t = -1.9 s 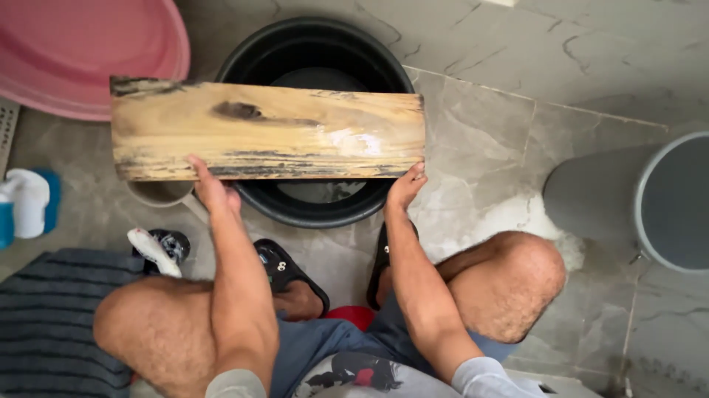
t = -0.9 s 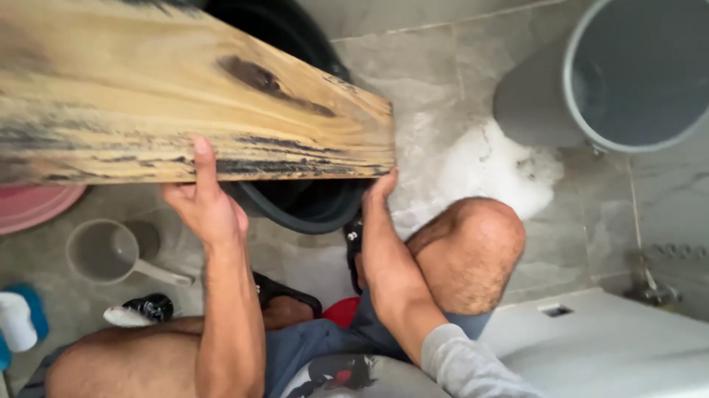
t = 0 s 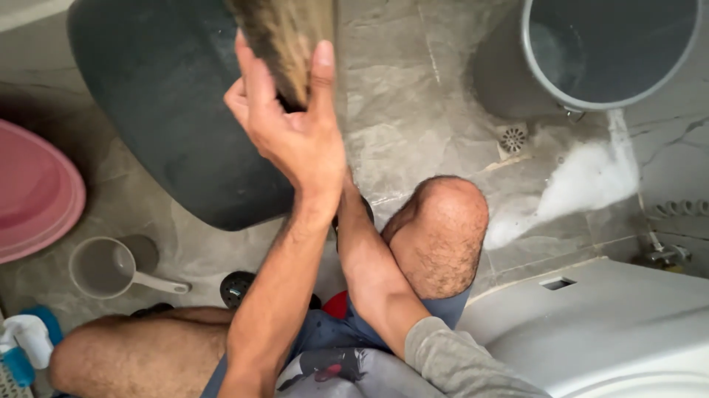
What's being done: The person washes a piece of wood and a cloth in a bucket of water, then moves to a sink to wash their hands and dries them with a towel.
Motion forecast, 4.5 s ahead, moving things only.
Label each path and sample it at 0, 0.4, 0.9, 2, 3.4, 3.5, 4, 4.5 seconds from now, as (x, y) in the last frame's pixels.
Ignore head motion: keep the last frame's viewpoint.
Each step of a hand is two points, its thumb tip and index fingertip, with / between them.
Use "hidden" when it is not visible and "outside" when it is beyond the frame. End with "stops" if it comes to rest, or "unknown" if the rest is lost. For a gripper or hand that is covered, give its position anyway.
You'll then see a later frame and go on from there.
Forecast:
wooden plank: (290, 50) (185, 97) (183, 151) outside (118, 70) stops
large black basin: (199, 111) (258, 133) (243, 117) stops
beige water dipper: (103, 268) (103, 268) (103, 268) (103, 268) (118, 252) (95, 217) outside outside
left hand: (332, 53)/(280, 45) (156, 123)/(143, 115) (126, 199)/(137, 185) outside/(18, 43) (153, 253)/(159, 259) (145, 230)/(148, 237) (278, 54)/(272, 23) (327, 113)/(325, 100)
right hand: (330, 151)/(312, 156) (368, 142)/(352, 134) (375, 111)/(373, 110) outside (142, 224)/(144, 219) (140, 213)/(148, 206) outside (497, 23)/(500, 23)

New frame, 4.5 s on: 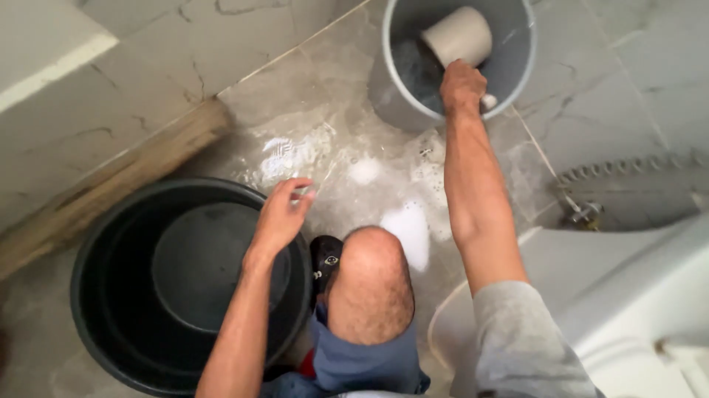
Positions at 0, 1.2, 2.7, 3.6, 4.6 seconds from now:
large black basin: (191, 287) (225, 249) (199, 127) (151, 183) (183, 340)
beige water dipper: (458, 39) (278, 51) (337, 59) (311, 57) (164, 328)
left hand: (312, 196)/(308, 183) (141, 283)/(105, 292) (286, 49)/(287, 46) (106, 141)/(102, 102) outside
right hand: (450, 80)/(452, 79) (299, 118)/(304, 115) (335, 126)/(344, 99) (317, 111)/(329, 90) (228, 314)/(220, 294)

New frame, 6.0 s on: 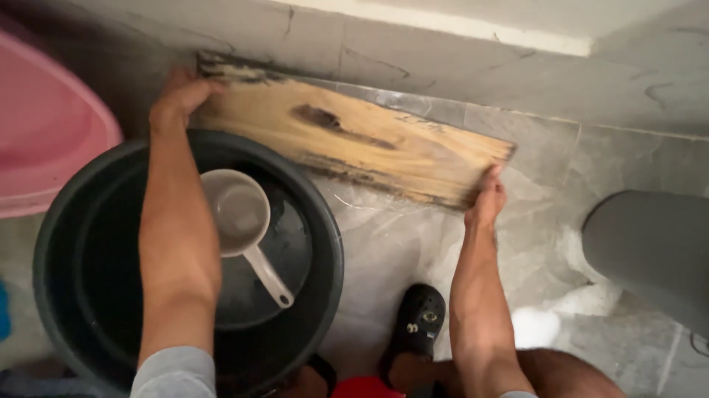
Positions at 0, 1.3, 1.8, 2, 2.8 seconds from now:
wooden plank: (349, 135) hidden (295, 94) (296, 88) (347, 60)
large black basin: (188, 271) (232, 266) (322, 306) stops
beige water dipper: (230, 212) (230, 212) (314, 198) (337, 205) (634, 264)
right hand: (498, 169)/(485, 167) (339, 219)/(346, 205) (349, 219)/(359, 206) (355, 229)/(363, 222) (573, 246)/(574, 244)

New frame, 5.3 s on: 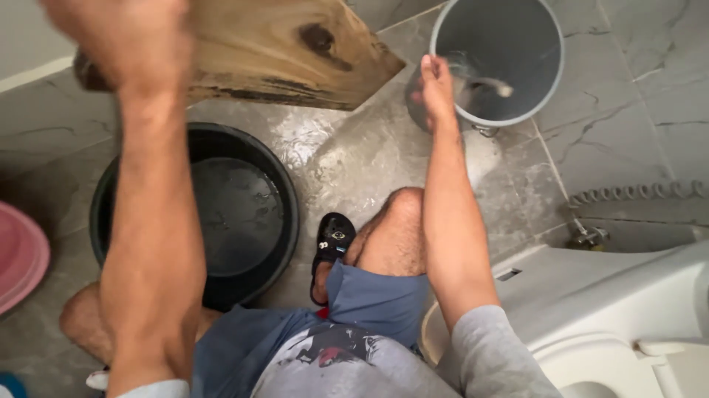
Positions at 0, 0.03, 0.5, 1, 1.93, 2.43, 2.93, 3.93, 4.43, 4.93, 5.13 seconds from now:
wooden plank: (269, 53) (270, 52) (268, 73) (254, 81) (220, 122) (284, 61) (245, 106) (179, 65) (187, 91) (182, 78) (182, 78)
large black basin: (205, 216) (205, 216) (205, 216) (205, 216) (205, 216) (205, 216) (205, 216) (234, 192) (229, 189) (220, 180) (220, 180)
right hand: (430, 62)/(433, 60) (431, 62)/(431, 65) (459, 70)/(431, 72) (431, 27)/(430, 29) (288, 5)/outside (165, 35)/outside (9, 127)/outside (306, 153)/(311, 150) (302, 163)/(302, 142) (255, 211)/(234, 206) (244, 282)/(235, 284)

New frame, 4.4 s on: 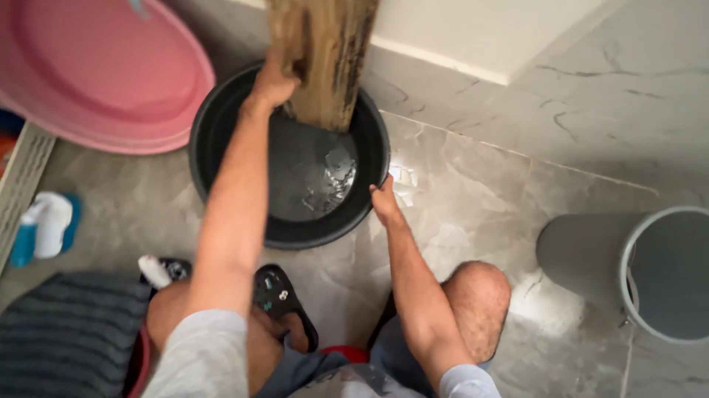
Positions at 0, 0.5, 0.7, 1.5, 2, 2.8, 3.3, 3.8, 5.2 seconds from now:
wooden plank: (323, 55) (336, 37) stops
large black basin: (290, 153) (295, 137) stops
striped cloth draped over a red basin: (72, 337) (72, 337) (72, 337) outside (85, 242) (136, 227) (136, 210) stops
small black bowl with white brush: (162, 272) (162, 272) (162, 272) (162, 272) (162, 272) (179, 301) (165, 345) (191, 218) (266, 144)
left hand: (295, 81)/(285, 49) (144, 281)/(143, 267) outside outside (68, 308)/(46, 303) (159, 318)/(152, 316) (152, 364)/(139, 363) (147, 237)/(139, 227) (222, 168)/(220, 154)
right hand: (370, 184)/(381, 167) (308, 195)/(297, 178) (250, 242)/(241, 237) (138, 346)/(143, 336) (148, 237)/(164, 230) (179, 238)/(187, 241) (189, 272)/(205, 279) (206, 209)/(206, 207) (283, 108)/(282, 111)

